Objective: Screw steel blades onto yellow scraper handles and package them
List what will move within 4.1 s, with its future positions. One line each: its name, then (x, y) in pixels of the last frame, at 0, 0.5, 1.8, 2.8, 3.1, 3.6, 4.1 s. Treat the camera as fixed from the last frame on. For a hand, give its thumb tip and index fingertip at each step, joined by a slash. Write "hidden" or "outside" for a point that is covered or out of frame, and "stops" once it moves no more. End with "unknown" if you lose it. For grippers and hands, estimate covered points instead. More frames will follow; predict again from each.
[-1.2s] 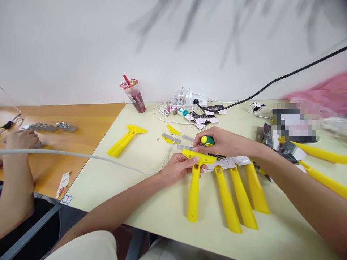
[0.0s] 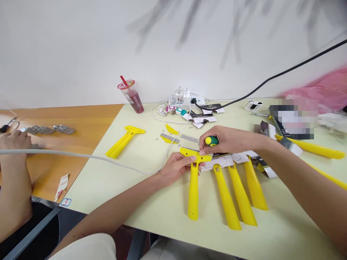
yellow scraper handle: (194, 180) (194, 179) (185, 180) (185, 182) (186, 182) (186, 182) (185, 179)
green and yellow screwdriver: (211, 141) (210, 143) (203, 137) (187, 139) (183, 142) (183, 145) (192, 133)
left hand: (200, 157)/(202, 165) (197, 155)/(200, 154) (191, 156)/(195, 157) (192, 159)/(197, 159) (191, 159)/(197, 160) (191, 160)/(198, 161) (189, 155)/(194, 159)
right hand: (199, 156)/(205, 155) (196, 153)/(204, 155) (200, 147)/(201, 146) (182, 142)/(182, 143) (179, 146)/(178, 147) (185, 148)/(182, 149) (183, 138)/(184, 138)

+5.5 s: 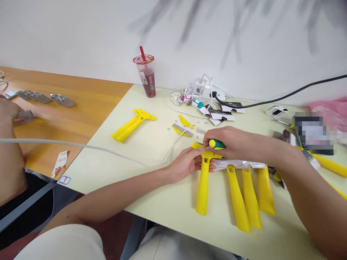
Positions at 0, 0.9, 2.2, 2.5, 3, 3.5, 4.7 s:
yellow scraper handle: (204, 176) (207, 176) (200, 151) (203, 127) (209, 125) (189, 138) (173, 129)
green and yellow screwdriver: (216, 144) (226, 141) (232, 126) (245, 117) (311, 88) (254, 101) (230, 107)
steel blade: hidden hidden (208, 123) (217, 111) (214, 110) (211, 109) (184, 103)
left hand: (209, 148)/(213, 154) (207, 147)/(214, 153) (213, 146)/(193, 118) (211, 139)/(221, 126) (224, 125)/(219, 103) (199, 132)/(192, 114) (179, 121)/(171, 110)
right hand: (209, 149)/(208, 150) (216, 152)/(216, 148) (217, 137)/(217, 134) (223, 128)/(223, 125) (281, 83)/(265, 88) (242, 102)/(244, 100) (222, 109)/(225, 106)

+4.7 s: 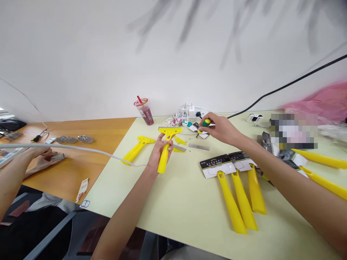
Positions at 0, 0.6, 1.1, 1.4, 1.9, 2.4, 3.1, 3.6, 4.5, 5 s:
yellow scraper handle: (166, 148) (182, 160) (183, 161) (183, 162) (183, 162) (185, 163) (185, 167) stops
green and yellow screwdriver: (204, 125) (208, 121) (204, 126) (203, 126) (204, 126) (204, 127) (203, 129) (203, 128) (204, 137) (203, 141)
steel blade: (170, 128) (193, 142) (194, 143) (196, 144) (196, 144) (198, 146) (199, 150) stops
left hand: (168, 141)/(163, 134) (188, 154)/(184, 145) (190, 156)/(185, 147) (191, 156)/(187, 148) (190, 156)/(187, 148) (195, 158)/(189, 150) (195, 152)/(188, 155) (194, 152)/(190, 154) (191, 150)/(189, 151) (192, 151)/(191, 151)
right hand: (199, 128)/(202, 124) (201, 124)/(206, 119) (195, 130)/(201, 125) (195, 130)/(200, 126) (195, 129)/(200, 126) (194, 131)/(200, 125) (193, 134)/(200, 128) (193, 134)/(199, 128) (191, 145)/(197, 144) (194, 148)/(196, 148)

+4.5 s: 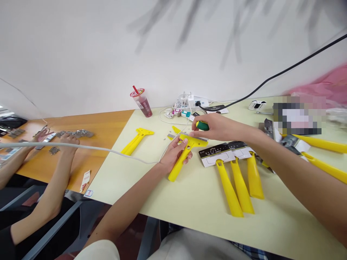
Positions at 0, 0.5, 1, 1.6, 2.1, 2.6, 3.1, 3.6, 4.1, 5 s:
green and yellow screwdriver: (202, 126) (201, 129) (206, 114) (201, 113) (199, 114) (198, 116) (191, 128) (190, 126) (190, 126) (195, 122)
right hand: (189, 134)/(195, 133) (192, 138)/(194, 137) (193, 116)/(200, 116) (192, 119)/(194, 106) (190, 121)/(192, 109) (187, 124)/(191, 113) (182, 136)/(183, 131) (188, 134)/(178, 125) (189, 132)/(179, 127) (188, 131)/(186, 123)

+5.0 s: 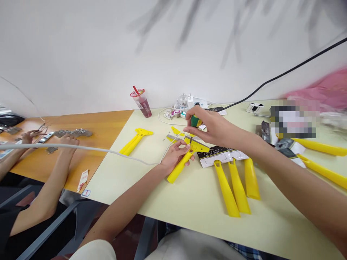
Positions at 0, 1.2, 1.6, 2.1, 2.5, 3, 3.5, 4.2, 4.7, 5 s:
green and yellow screwdriver: (195, 123) (200, 121) (197, 136) (197, 132) (209, 110) (199, 123) (198, 125) (199, 123) (200, 120) (189, 129)
steel blade: (198, 144) (201, 144) (203, 146) (198, 141) (199, 141) (204, 146) (204, 145) (204, 146) (205, 147) (203, 145)
left hand: (193, 144)/(185, 145) (194, 147)/(189, 147) (194, 148)/(189, 147) (189, 142)/(184, 143) (194, 146)/(188, 145) (197, 150)/(192, 149) (197, 150)/(192, 150) (198, 151)/(192, 150) (199, 153)/(193, 151) (198, 151)/(193, 150)
right hand: (187, 132)/(186, 123) (188, 125)/(189, 123) (192, 143)/(190, 144) (187, 139)/(183, 133) (196, 109)/(199, 110) (188, 119)/(194, 122) (186, 122)/(192, 126) (187, 118)/(193, 122) (189, 114)/(196, 118) (180, 135)/(179, 127)

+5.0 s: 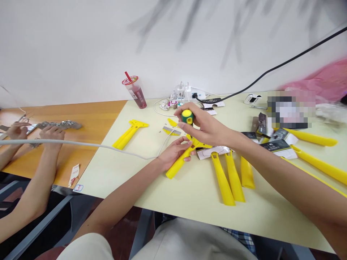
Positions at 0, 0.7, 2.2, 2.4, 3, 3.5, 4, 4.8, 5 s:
yellow scraper handle: (184, 155) (182, 154) (181, 152) (182, 154) (181, 152) (180, 151) (178, 149) stops
green and yellow screwdriver: (188, 119) (186, 117) (190, 119) (190, 119) (190, 119) (195, 117) (192, 110) (171, 123) (175, 116)
steel blade: (201, 137) (196, 134) (194, 132) (197, 135) (194, 133) (193, 130) (188, 128) (187, 124) (186, 124)
left hand: (196, 143)/(190, 142) (193, 139)/(185, 139) (191, 139)/(182, 137) (194, 142)/(185, 139) (191, 139)/(183, 137) (190, 137)/(183, 135) (186, 135)/(178, 134) (179, 136)/(178, 131) (178, 136)/(177, 131)
right hand: (179, 126)/(177, 118) (182, 128)/(177, 117) (187, 126)/(184, 123) (182, 126)/(185, 122) (186, 128)/(180, 121) (193, 122)/(188, 118) (195, 117)/(179, 111) (174, 131)/(170, 121) (176, 118)/(173, 114)

